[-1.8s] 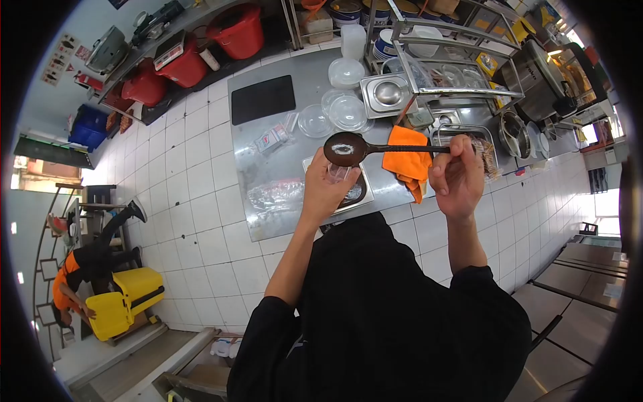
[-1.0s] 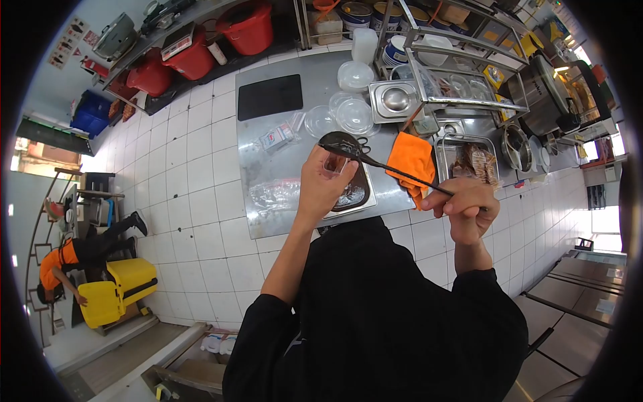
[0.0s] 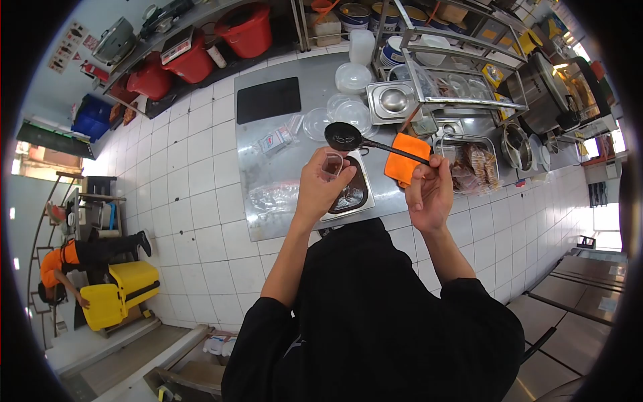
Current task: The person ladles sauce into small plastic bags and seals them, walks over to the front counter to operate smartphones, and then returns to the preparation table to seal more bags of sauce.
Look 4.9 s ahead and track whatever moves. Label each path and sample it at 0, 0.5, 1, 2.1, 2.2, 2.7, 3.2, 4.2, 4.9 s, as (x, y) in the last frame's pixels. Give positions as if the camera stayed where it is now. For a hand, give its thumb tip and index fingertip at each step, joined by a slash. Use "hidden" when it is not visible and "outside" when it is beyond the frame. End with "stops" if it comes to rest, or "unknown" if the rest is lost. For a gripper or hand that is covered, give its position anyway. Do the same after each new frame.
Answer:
black plastic ladle: (376, 145) (359, 182) hidden hidden (356, 184) stops
small clear zip bag: (333, 166) (300, 203) (370, 209) (465, 177) (469, 176) (482, 181) (488, 176) (474, 158) (473, 167)
left hand: (354, 170)/(347, 152) (306, 209)/(297, 156) (370, 211)/(371, 169) (467, 177)/(469, 171) (470, 179)/(472, 174) (479, 181)/(481, 178) (486, 175)/(486, 172) (473, 170)/(471, 168) (455, 196)/(458, 191)
right hand: (449, 163)/(434, 164) (382, 179)/(382, 176) (376, 205)/(374, 204) (478, 182)/(478, 179) (481, 181)/(481, 178) (487, 185)/(488, 182) (492, 178)/(492, 176) (480, 149)/(479, 148) (479, 170)/(476, 164)

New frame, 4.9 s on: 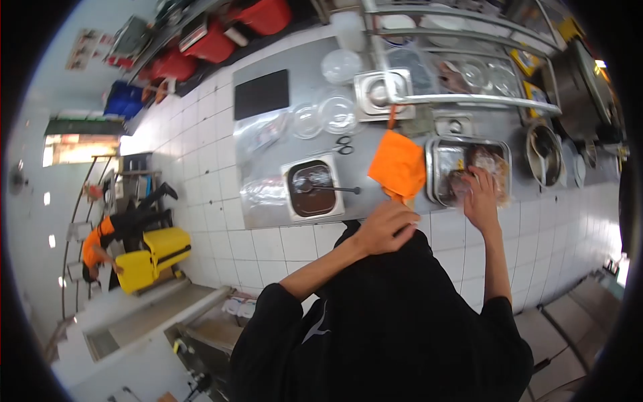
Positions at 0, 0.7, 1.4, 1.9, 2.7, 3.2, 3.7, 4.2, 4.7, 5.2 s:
black plastic ladle: (329, 188) (329, 188) (329, 188) (329, 188) (329, 188) (329, 188) (329, 188) (329, 188) (326, 182) (334, 174)
small clear zip bag: hidden (261, 195) (266, 217) (277, 212) (266, 218) (268, 220) (263, 217) (258, 214) (255, 211) (258, 208)
left hand: (411, 227)/(415, 221) (271, 196)/(269, 194) (253, 214)/(261, 218) (276, 223)/(275, 220) (269, 223)/(254, 207) (282, 214)/(272, 207) (286, 230)/(285, 219) (287, 228)/(283, 219) (265, 207)/(261, 204) (270, 209)/(264, 200)
right hand: (469, 190)/(466, 182) (286, 232)/(278, 231) (273, 222)/(274, 221) (276, 227)/(281, 225) (275, 220)/(282, 221) (264, 237)/(262, 226) (260, 257)/(282, 239) (277, 243)/(287, 240) (339, 175)/(333, 179) (367, 170)/(358, 173)

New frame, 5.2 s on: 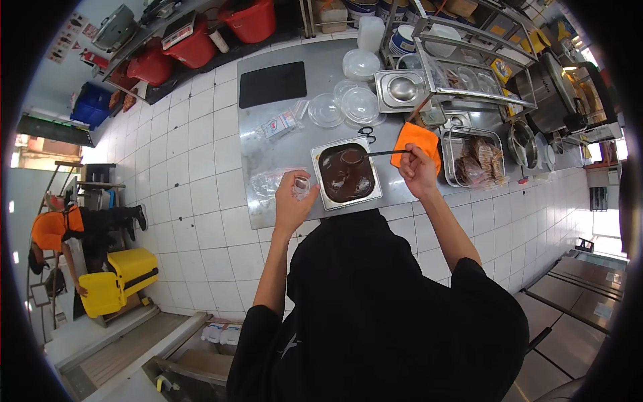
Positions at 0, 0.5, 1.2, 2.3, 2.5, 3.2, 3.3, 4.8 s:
black plastic ladle: (376, 154) (401, 132) (401, 135) (371, 143) (376, 135) (390, 131) (385, 136) hidden
small clear zip bag: (300, 187) (320, 166) (349, 158) (327, 140) (329, 137) (322, 166) (310, 175) (480, 189)
left hand: (317, 187)/(309, 177) (331, 163)/(325, 155) (372, 157)/(367, 137) (357, 132)/(348, 129) (359, 131)/(352, 118) (340, 157)/(334, 153) (326, 164)/(320, 162) (474, 179)/(472, 174)
right hand: (416, 145)/(408, 149) (475, 134)/(465, 138) (491, 143)/(477, 147) (479, 224)/(452, 201) (482, 204)/(452, 193) (459, 161)/(436, 152) (451, 157)/(428, 150) (491, 197)/(488, 193)

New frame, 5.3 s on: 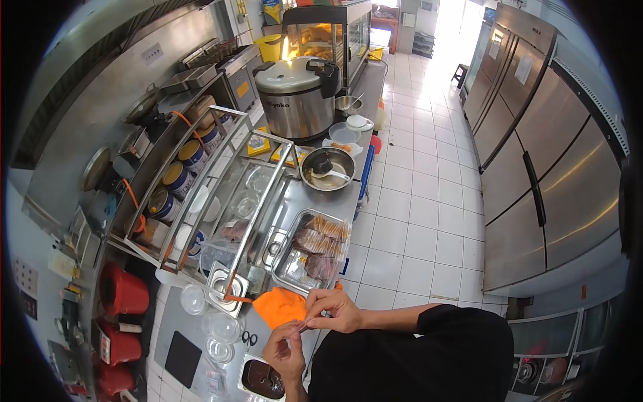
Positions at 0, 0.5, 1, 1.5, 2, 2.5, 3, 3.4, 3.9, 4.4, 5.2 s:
small clear zip bag: (299, 330) (306, 325) (303, 272) (307, 272) hidden hidden hidden hidden hidden hidden hidden
left hand: (295, 331)/(294, 328) (302, 323)/(300, 323) (261, 354)/(252, 348) outside/(255, 401) outside unknown
right hand: (311, 325)/(308, 323) (311, 322)/(309, 322) (304, 274)/(299, 272) (311, 267)/(306, 264) outside outside outside outside outside outside outside

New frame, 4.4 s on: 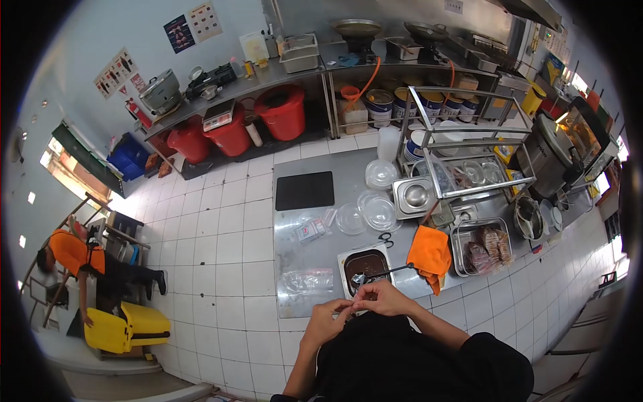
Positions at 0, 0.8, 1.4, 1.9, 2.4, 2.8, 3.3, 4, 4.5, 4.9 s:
black plastic ladle: (380, 274) (380, 274) (380, 274) (380, 274) (380, 271) (384, 268) (403, 252) (409, 256) (403, 260) (390, 270)
small clear zip bag: (355, 299) (361, 297) (363, 305) (344, 302) (328, 299) (326, 291) (344, 277) (368, 274) (364, 268) (355, 263)
left hand: (351, 309)/(352, 303) (353, 305)/(346, 295) (368, 304)/(363, 291) (366, 317)/(370, 304) (340, 296)/(335, 292) (338, 290)/(332, 284) (354, 277)/(350, 271) (377, 276)/(376, 262) (384, 265)/(378, 254) (376, 260)/(370, 254)
right hand: (356, 305)/(358, 304) (372, 308)/(379, 306) (374, 304)/(377, 300) (357, 331)/(364, 325) (400, 261)/(394, 265) (409, 255)/(402, 260) (452, 246)/(442, 250) (466, 251)/(455, 257) (465, 271)/(447, 274) (444, 302)/(427, 299)

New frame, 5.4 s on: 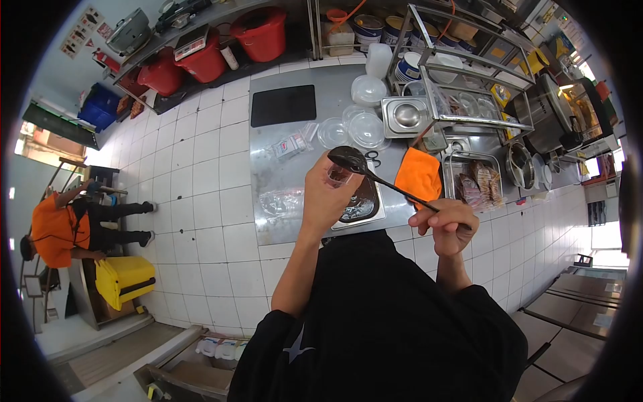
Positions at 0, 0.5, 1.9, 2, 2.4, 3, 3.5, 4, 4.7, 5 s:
black plastic ladle: (383, 182) (397, 164) hidden hidden (379, 189) stops
small clear zip bag: (338, 176) (350, 177) (346, 206) (344, 204) (351, 204) (363, 203) (412, 200) (479, 193) hidden hidden
small clear zip bag: hidden hidden hidden hidden hidden hidden hidden hidden (300, 191) (313, 207)
left hand: (364, 174)/(356, 162) (372, 177)/(364, 166) (338, 210)/(335, 187) (334, 205)/(333, 197) (334, 200)/(335, 195) (354, 207)/(356, 200) (386, 209)/(388, 192) (297, 201)/(294, 192) (285, 195)/(296, 193) (295, 203)/(303, 199)
right hand: (451, 225)/(428, 222) (461, 194)/(444, 193) (357, 205)/(357, 202) (357, 204)/(358, 200) (365, 201)/(366, 199) (368, 209)/(370, 203) (421, 198)/(420, 196) (480, 191)/(482, 186) (354, 199)/(348, 191) (328, 201)/(328, 202)

